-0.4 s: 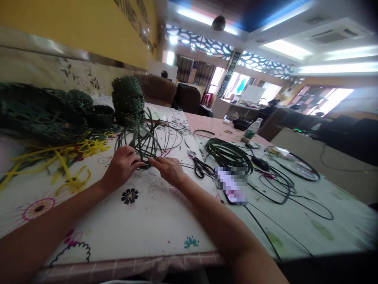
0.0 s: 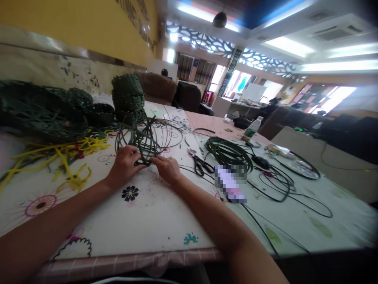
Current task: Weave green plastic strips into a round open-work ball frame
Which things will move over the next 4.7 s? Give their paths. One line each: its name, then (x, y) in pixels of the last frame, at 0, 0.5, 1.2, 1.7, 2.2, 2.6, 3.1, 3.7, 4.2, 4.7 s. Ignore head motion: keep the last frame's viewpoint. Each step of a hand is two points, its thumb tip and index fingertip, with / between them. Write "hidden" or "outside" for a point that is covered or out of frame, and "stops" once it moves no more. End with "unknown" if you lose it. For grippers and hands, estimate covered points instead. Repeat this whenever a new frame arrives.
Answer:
right hand: (157, 163)/(150, 159) (156, 163)/(153, 163) (155, 161)/(154, 164) (152, 161)/(150, 160) (157, 158)/(154, 159) (158, 156)/(158, 160) (154, 159)/(158, 163) (152, 163)/(151, 161) (153, 161)/(153, 163) (152, 162)/(154, 165)

